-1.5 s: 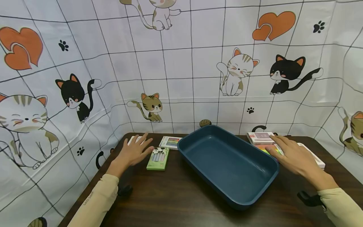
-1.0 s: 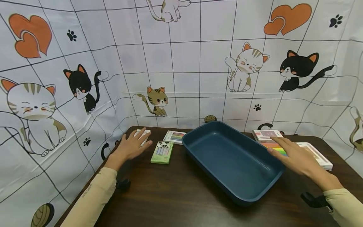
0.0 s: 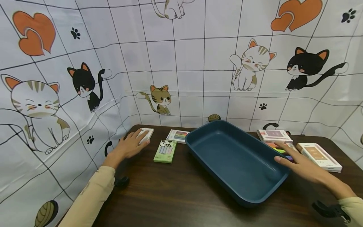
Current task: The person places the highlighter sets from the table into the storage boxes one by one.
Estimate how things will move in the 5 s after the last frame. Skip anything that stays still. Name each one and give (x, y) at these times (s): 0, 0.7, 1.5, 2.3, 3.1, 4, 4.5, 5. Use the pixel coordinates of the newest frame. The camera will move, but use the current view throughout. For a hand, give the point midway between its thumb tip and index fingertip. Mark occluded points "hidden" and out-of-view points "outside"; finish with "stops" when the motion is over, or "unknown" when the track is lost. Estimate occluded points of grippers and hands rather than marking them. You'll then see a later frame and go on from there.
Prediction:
left hand: (147, 136) (145, 137) (140, 137) (135, 135) (135, 135) (140, 136) stops
right hand: (273, 148) (277, 154) (281, 158) (281, 160) stops

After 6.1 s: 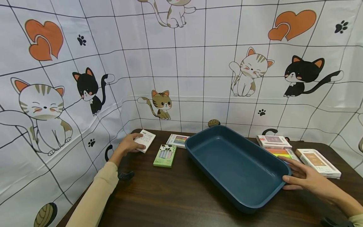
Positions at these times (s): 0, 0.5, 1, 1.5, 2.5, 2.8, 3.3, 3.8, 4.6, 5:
white highlighter box with barcode: (144, 141) (144, 142) (145, 141) (144, 141) (152, 134) (154, 133) (160, 132) (163, 133) (168, 132) (175, 130)
left hand: (142, 141) (142, 141) (141, 141) (140, 140) (148, 133) (151, 133) (156, 131) (159, 132) (163, 131) (171, 130)

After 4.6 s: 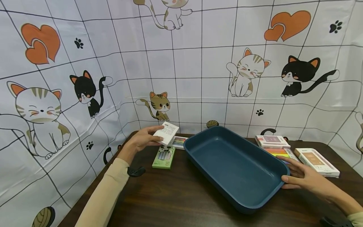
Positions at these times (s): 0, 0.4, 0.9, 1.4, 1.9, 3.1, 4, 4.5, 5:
white highlighter box with barcode: (166, 134) (174, 132) (180, 131) (190, 129) (193, 131) (215, 141) (233, 157) (242, 164) (247, 172)
left hand: (161, 132) (169, 131) (175, 130) (185, 128) (188, 129) (209, 140) (226, 154) (234, 161) (240, 168)

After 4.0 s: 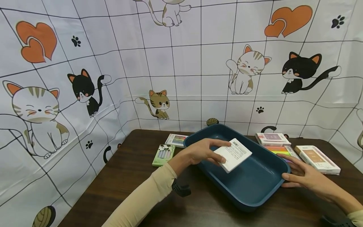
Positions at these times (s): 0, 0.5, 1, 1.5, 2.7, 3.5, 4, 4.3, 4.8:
white highlighter box with barcode: (233, 155) (242, 162) (247, 170) (250, 172) (248, 183) stops
left hand: (225, 153) (234, 159) (240, 167) (244, 170) (239, 162) (215, 147) (203, 143) (195, 140) (187, 140)

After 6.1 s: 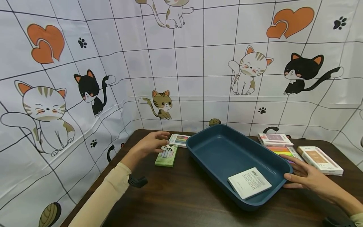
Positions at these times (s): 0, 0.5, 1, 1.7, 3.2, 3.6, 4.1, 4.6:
left hand: (167, 137) (163, 137) (162, 139) (162, 142) (166, 146) stops

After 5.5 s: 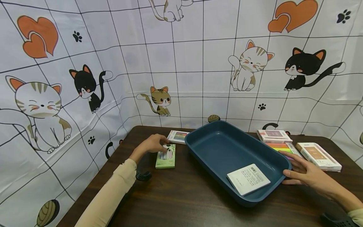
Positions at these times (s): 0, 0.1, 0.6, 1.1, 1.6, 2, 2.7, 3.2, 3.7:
green box of pastel highlighters: (166, 156) (166, 155) (166, 155) (165, 155) (166, 156) (165, 154) (173, 146) (185, 144) (199, 145)
left hand: (166, 146) (166, 146) (167, 144) (166, 145) (168, 145) (167, 142) (172, 133) (184, 131) (198, 132)

